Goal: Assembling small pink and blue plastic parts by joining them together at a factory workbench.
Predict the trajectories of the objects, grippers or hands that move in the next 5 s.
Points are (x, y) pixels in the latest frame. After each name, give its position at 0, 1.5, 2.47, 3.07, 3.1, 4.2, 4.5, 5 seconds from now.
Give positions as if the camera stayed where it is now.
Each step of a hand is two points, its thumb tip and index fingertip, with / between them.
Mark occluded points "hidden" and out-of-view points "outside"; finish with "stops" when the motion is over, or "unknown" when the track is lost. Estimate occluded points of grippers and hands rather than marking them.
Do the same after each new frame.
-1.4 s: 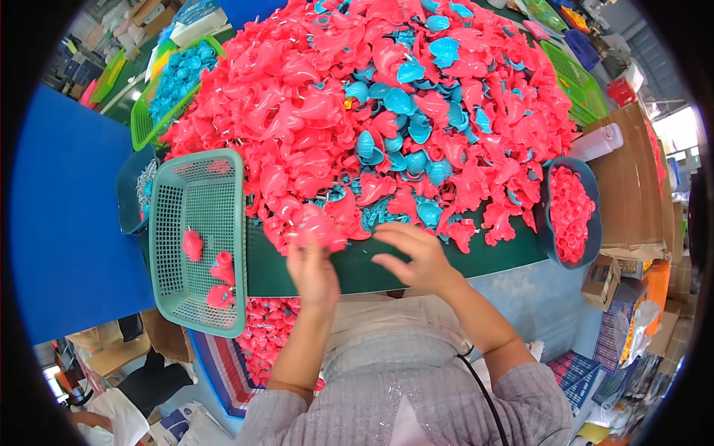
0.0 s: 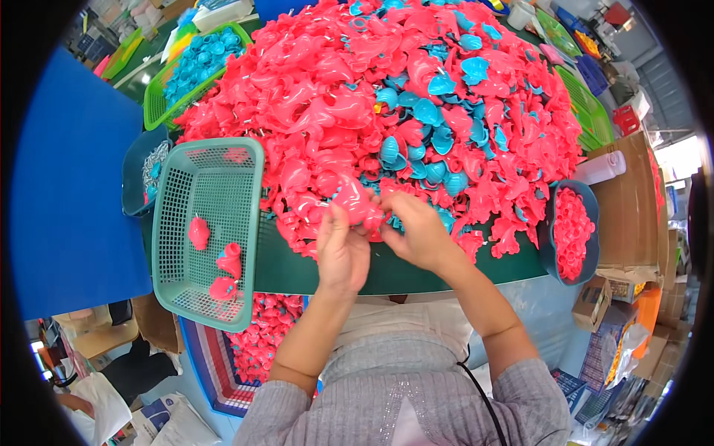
pink and blue toy dinosaur: (358, 205) (265, 217) (208, 229) stops
left hand: (328, 206)/(349, 190) (252, 235)/(271, 202) outside outside outside (342, 224)/(335, 211) (341, 236)/(340, 228) (350, 238)/(348, 229)
right hand: (387, 224)/(385, 207) (388, 225)/(390, 201) (436, 221)/(429, 214) (376, 189)/(373, 176) (371, 187)/(367, 173) (397, 192)/(395, 185) (359, 191)/(361, 187) (367, 183)/(367, 176)

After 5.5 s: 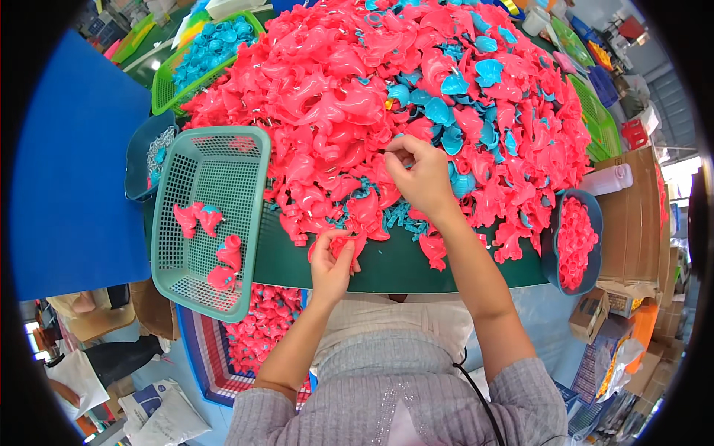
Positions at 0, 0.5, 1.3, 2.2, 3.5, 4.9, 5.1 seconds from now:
pink dinosaur body half: (344, 248) (342, 249) (342, 252) (402, 248) (404, 254) stops
left hand: (352, 242)/(348, 233) (346, 247)/(342, 238) (353, 245)/(345, 235) (408, 246)/(409, 238) (407, 253)/(412, 247) (401, 249)/(402, 244) (408, 251)/(408, 247)
right hand: (384, 159)/(386, 150) (349, 198)/(353, 169) (339, 194)/(342, 194) (412, 237)/(416, 233) (402, 228)/(409, 235) (413, 248)/(410, 237) (416, 251)/(414, 241)

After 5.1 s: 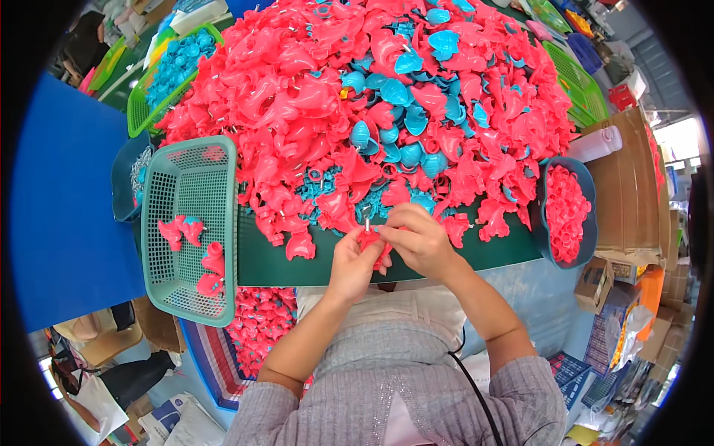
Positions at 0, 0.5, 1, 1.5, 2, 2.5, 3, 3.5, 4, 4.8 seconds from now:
pink dinosaur body half: (375, 246) (370, 238) (346, 214) (362, 205) (384, 203) (383, 204) (387, 211) (366, 221) (368, 226) (368, 230)
small blue spine strip: hidden (371, 223) (348, 202) (361, 188) (380, 192) (378, 193) (385, 200) (364, 202) (367, 208) (369, 215)
metal pin with ring: (367, 222) (356, 217) (333, 203) (344, 192) (363, 193) (362, 196) (368, 200) (348, 203) (350, 208) (352, 213)
blue ribbed belly shell: hidden hidden (393, 184) (389, 195) (373, 215) (371, 216) (373, 223) (353, 225) (354, 231) (354, 238)
left hand: (382, 239)/(382, 234) (374, 236)/(376, 228) (356, 211)/(351, 199) (367, 197)/(366, 185) (340, 197)/(376, 184) (342, 200)/(376, 185) (347, 209)/(381, 194) (335, 210)/(364, 205) (336, 214)/(364, 210) (337, 217)/(365, 213)
right hand: (388, 237)/(383, 227) (391, 207)/(385, 189) (403, 182)/(403, 180) (397, 208)/(391, 199) (387, 228)/(385, 221) (382, 232)/(382, 225) (383, 239)/(385, 233) (460, 173)/(473, 160) (452, 179)/(472, 158) (487, 197)/(495, 178)

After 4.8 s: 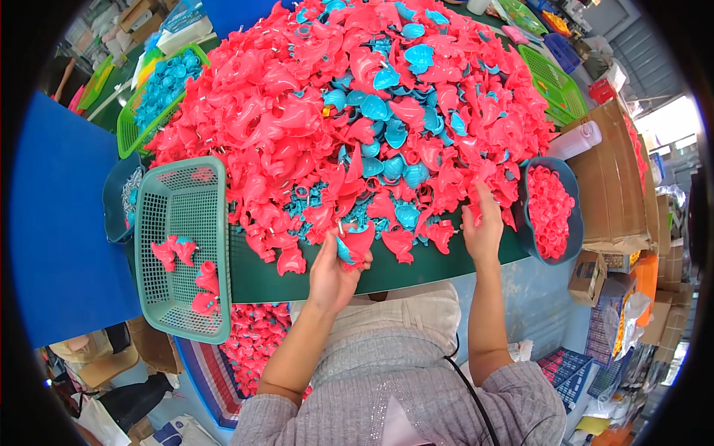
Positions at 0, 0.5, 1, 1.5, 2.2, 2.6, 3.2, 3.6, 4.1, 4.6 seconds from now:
pink dinosaur body half: (357, 243) (366, 242) (365, 236) (374, 238) (366, 242) (365, 247) (369, 249) (372, 253) (371, 254) (364, 252)
small blue spine strip: (357, 229) (365, 227) (364, 220) (377, 220) (373, 221) (374, 226) (374, 238) (377, 242) (377, 242) (370, 241)
metal pin with ring: (340, 227) (348, 225) (349, 221) (362, 218) (355, 222) (355, 231) (356, 243) (359, 245) (356, 249) (356, 242)
blue ribbed belly shell: (344, 251) (351, 250) (355, 243) (367, 244) (361, 252) (363, 263) (353, 265) (356, 265) hidden hidden
pink dinosaur body half: hidden hidden (470, 209) (384, 234) (375, 241) (374, 248) (377, 255) (379, 258) (379, 258) (370, 257)
left hand: (326, 232)/(353, 226) (334, 229)/(360, 224) (338, 226)/(362, 218) (348, 224)/(369, 210) (337, 231)/(363, 215) (335, 246)/(362, 220) (373, 268)/(364, 231) (378, 283)/(371, 235) (382, 276)/(367, 236) (369, 254)/(367, 236)
right hand: (471, 204)/(478, 185) (480, 206)/(493, 193) (478, 203)/(482, 182) (388, 254)/(387, 205) (373, 266)/(372, 227) (370, 277)/(372, 231) (388, 257)/(388, 219) (391, 230)/(381, 217) (393, 230)/(381, 218) (377, 224)/(375, 233)

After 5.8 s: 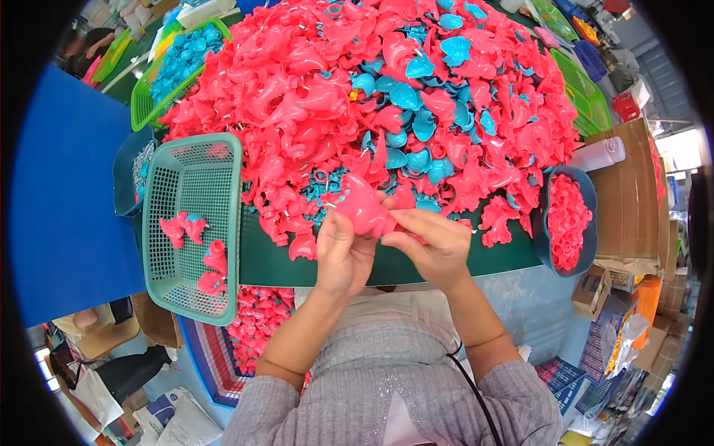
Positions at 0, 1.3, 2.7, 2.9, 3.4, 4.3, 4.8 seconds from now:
pink dinosaur body half: (363, 209) (299, 216) (191, 247) stops
metal pin with ring: (329, 203) (267, 223) hidden hidden hidden hidden hidden
pink dinosaur body half: (366, 213) (303, 219) (192, 248) stops
pink dinosaur body half: hidden hidden (333, 252) (341, 253) (364, 260) (342, 256) (365, 243)
small blue spine strip: hidden hidden hidden hidden hidden (344, 245) (372, 231)
left hand: (339, 214)/(365, 189) (278, 231)/(285, 203) (328, 243)/(329, 232) (341, 245)/(341, 234) (368, 251)/(368, 245) (342, 251)/(343, 245) (366, 240)/(367, 229)
right hand: (385, 241)/(397, 211) (348, 223)/(344, 204) (384, 225)/(384, 221) (380, 231)/(384, 226) (372, 249)/(365, 241) (331, 189)/(331, 187) (368, 213)/(364, 199)

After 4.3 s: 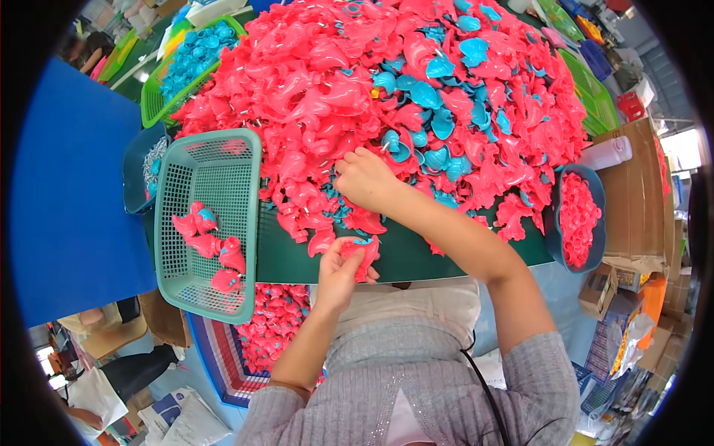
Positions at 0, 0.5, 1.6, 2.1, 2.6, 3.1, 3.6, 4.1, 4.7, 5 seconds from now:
pink dinosaur body half: (360, 253) (385, 239) (422, 249) (422, 247) (411, 243) (389, 228) (376, 197) (418, 189) (436, 197) (439, 201)
small blue spine strip: (363, 242) (392, 227) hidden hidden hidden (391, 212) (378, 191) (416, 177) (432, 186) (437, 191)
metal pin with ring: hidden (389, 202) (420, 227) (413, 221) (392, 215) (376, 210) (362, 192) (401, 180) (417, 186) (421, 191)
blue ribbed belly shell: hidden hidden hidden hidden hidden hidden (427, 194) (449, 207) (437, 209) (430, 212)
left hand: (360, 248)/(361, 241) (386, 236)/(386, 226) (422, 245)/(427, 242) (418, 244)/(423, 240) (415, 240)/(415, 227) (396, 225)/(393, 211) (395, 202)/(386, 190) (432, 190)/(418, 176) (406, 188)/(438, 183) (404, 192)/(436, 185)
right hand: (349, 186)/(349, 184) (389, 209)/(384, 196) (427, 229)/(424, 223) (419, 225)/(412, 217) (408, 219)/(401, 210) (439, 147)/(444, 142) (429, 195)/(433, 186) (449, 224)/(446, 214) (445, 223)/(444, 218) (439, 226)/(441, 221)

